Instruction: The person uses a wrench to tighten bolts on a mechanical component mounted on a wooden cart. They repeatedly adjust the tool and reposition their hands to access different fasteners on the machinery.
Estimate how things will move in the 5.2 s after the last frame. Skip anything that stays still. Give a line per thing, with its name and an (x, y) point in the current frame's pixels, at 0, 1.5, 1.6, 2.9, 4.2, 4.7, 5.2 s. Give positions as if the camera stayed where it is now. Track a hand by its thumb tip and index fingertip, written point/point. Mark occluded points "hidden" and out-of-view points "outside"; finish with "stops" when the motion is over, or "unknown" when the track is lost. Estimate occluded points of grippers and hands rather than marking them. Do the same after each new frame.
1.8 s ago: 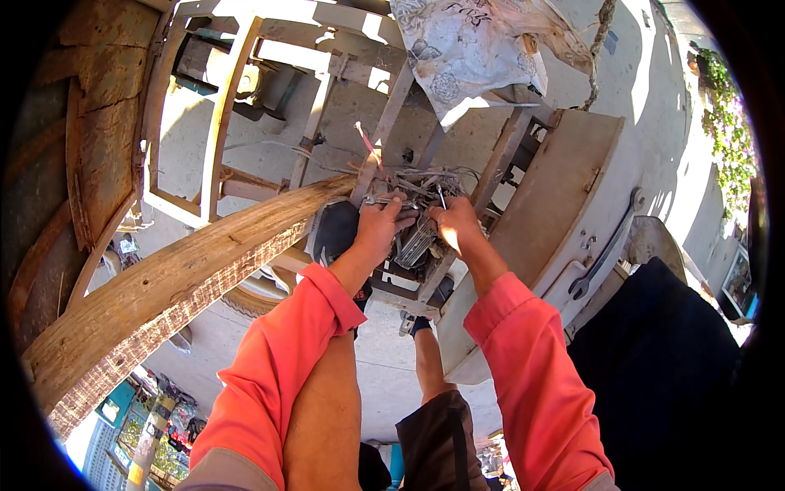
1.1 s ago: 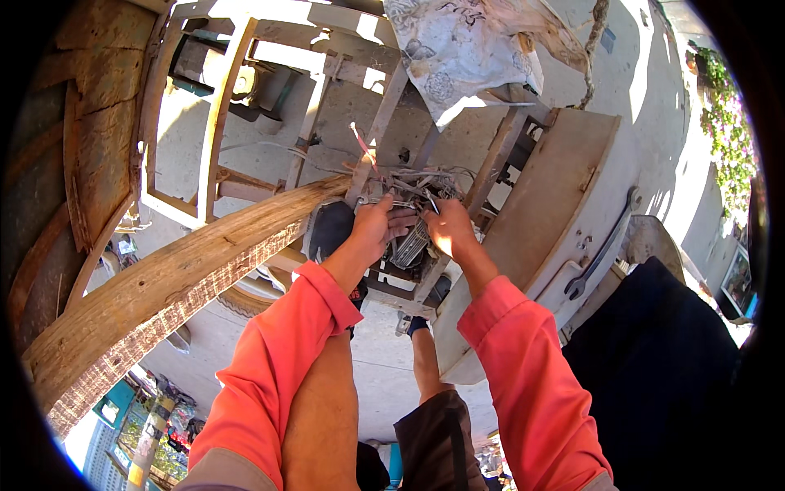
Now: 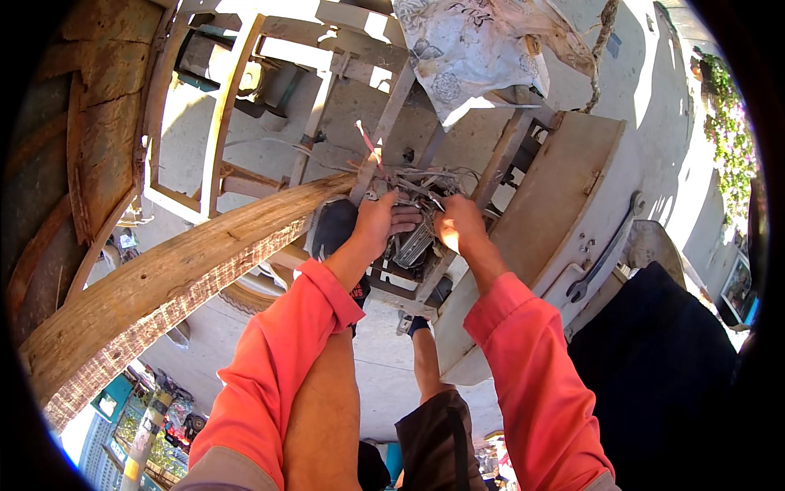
right hand: (440, 218)/(440, 212) (446, 172)/(439, 185) (448, 174)/(441, 186) (437, 215)/(435, 204) (454, 217)/(439, 203) stops

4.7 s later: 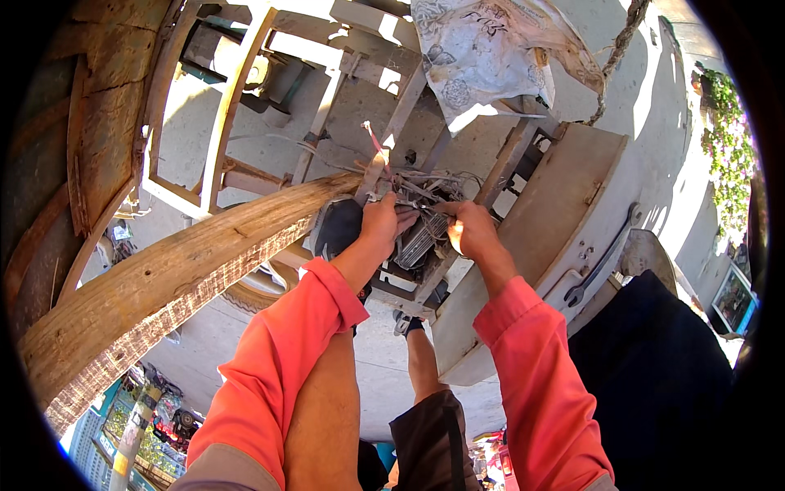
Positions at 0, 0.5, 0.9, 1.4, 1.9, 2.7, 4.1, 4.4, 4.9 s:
small metal socket wrench: (395, 205) (392, 204) (392, 207) (385, 214) (381, 218) (384, 215) (389, 208) (394, 206) (405, 205)
left hand: (392, 192)/(405, 199) (394, 196)/(406, 204) (396, 200)/(406, 205) (401, 206)/(410, 210) (401, 208)/(410, 209) (401, 208)/(411, 206) (400, 201)/(409, 202) stops
right hand: (455, 224)/(439, 207) (454, 222)/(439, 206) (454, 221)/(440, 205) (446, 226)/(436, 211) (449, 227)/(437, 210) (446, 225)/(434, 208) (436, 227)/(433, 214) (436, 226)/(436, 221) (440, 213)/(444, 214)

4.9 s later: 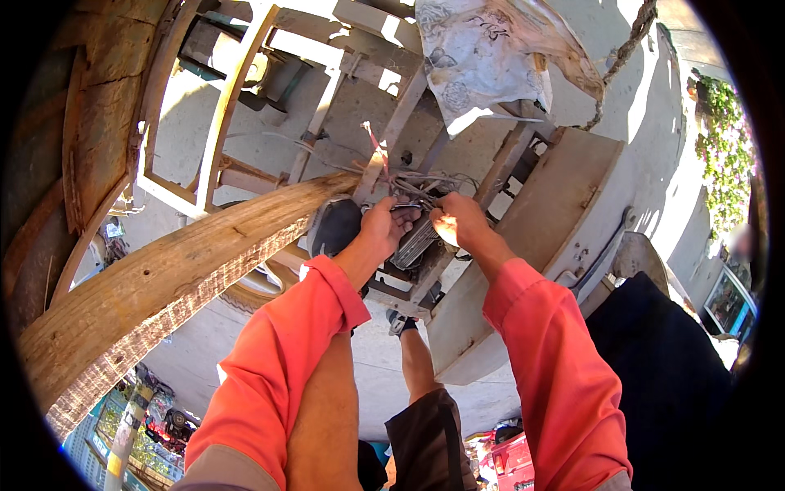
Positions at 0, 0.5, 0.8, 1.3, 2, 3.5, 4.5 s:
small metal socket wrench: (401, 206) (401, 207) (402, 207) (402, 206) (404, 207) (388, 205) (382, 199)
right hand: (437, 215)/(440, 215) (431, 214)/(444, 218) (432, 213)/(448, 216) (434, 215)/(450, 216) (446, 214)/(448, 212) (411, 224)/(423, 224) (418, 230)/(428, 214)

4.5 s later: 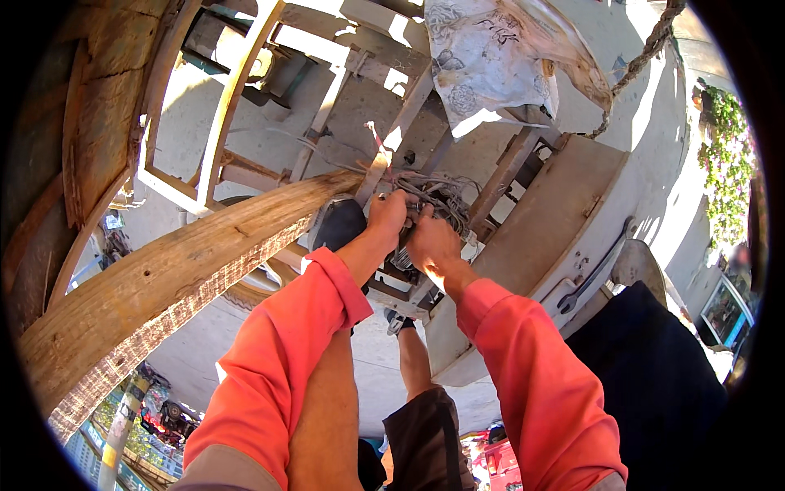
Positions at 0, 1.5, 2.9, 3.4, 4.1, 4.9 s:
small metal socket wrench: (385, 199) (394, 198) (391, 192) (388, 193) (393, 202) (398, 210)
left hand: (406, 195)/(414, 197) (406, 193)/(412, 198) (403, 184)/(414, 200) (404, 172)/(413, 191) (398, 172)/(407, 178) (400, 205)/(409, 214)
right hand: (420, 232)/(430, 216) (419, 232)/(432, 205) (418, 224)/(425, 213) (418, 227)/(421, 218) (422, 233)/(428, 206) (434, 222)/(427, 217)

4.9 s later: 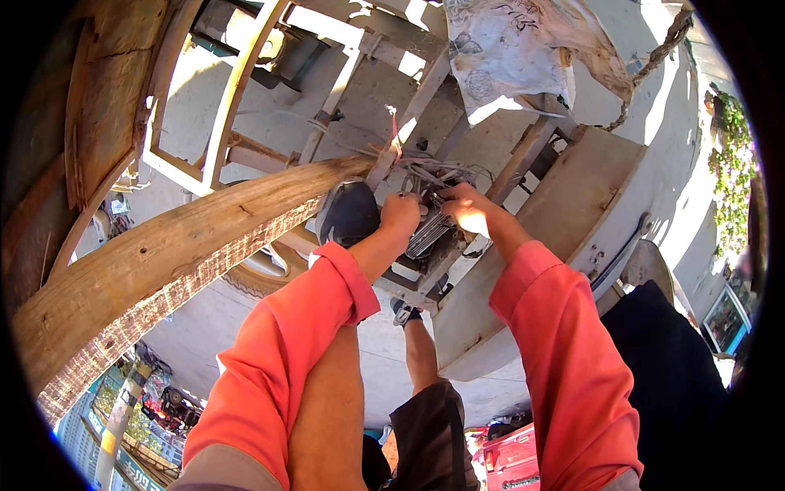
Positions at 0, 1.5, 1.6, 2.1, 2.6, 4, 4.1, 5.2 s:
small thin silver wrench: (439, 196) (456, 184) (449, 188) (444, 187) (456, 168) (456, 181) stops
small metal socket wrench: (410, 196) (416, 194) (414, 193) (417, 190) (419, 188) (396, 173) stops
left hand: (412, 192)/(421, 201) (434, 195)/(434, 194) (434, 194)/(434, 194) (431, 192)/(432, 195) (427, 191)/(432, 191) (406, 170)/(419, 187) (404, 170)/(418, 187) (402, 169)/(414, 178)
right hand: (447, 210)/(439, 205) (456, 195)/(458, 192) (452, 200)/(453, 191) (448, 197)/(446, 185) (456, 179)/(464, 174) (451, 200)/(451, 189) stops

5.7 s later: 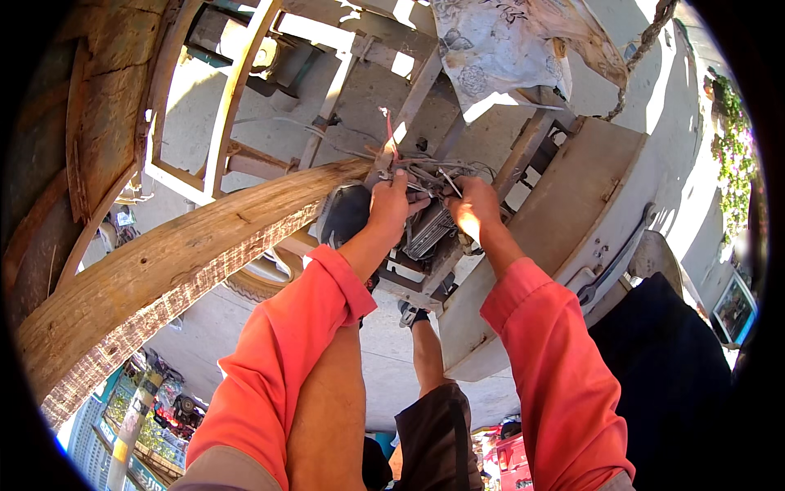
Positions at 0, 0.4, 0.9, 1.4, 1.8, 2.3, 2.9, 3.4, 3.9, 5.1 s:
small metal socket wrench: (389, 177) (394, 183) (414, 194) (411, 191) (400, 190) (398, 189) (402, 187) (408, 182) stops
left hand: (400, 171)/(414, 181) (411, 177)/(421, 182) (411, 179)/(425, 189) (407, 174)/(426, 188) (415, 180)/(428, 189) (416, 180)/(428, 183) (420, 181)/(433, 184) (424, 179)/(438, 183) stops
right hand: (451, 201)/(449, 191) (449, 201)/(451, 191) (452, 203)/(450, 196) (453, 203)/(452, 195) (453, 206)/(450, 198) (463, 182)/(467, 189) (458, 199)/(457, 194) (462, 183)/(467, 180) (463, 199)/(464, 195) (451, 203)/(456, 203)

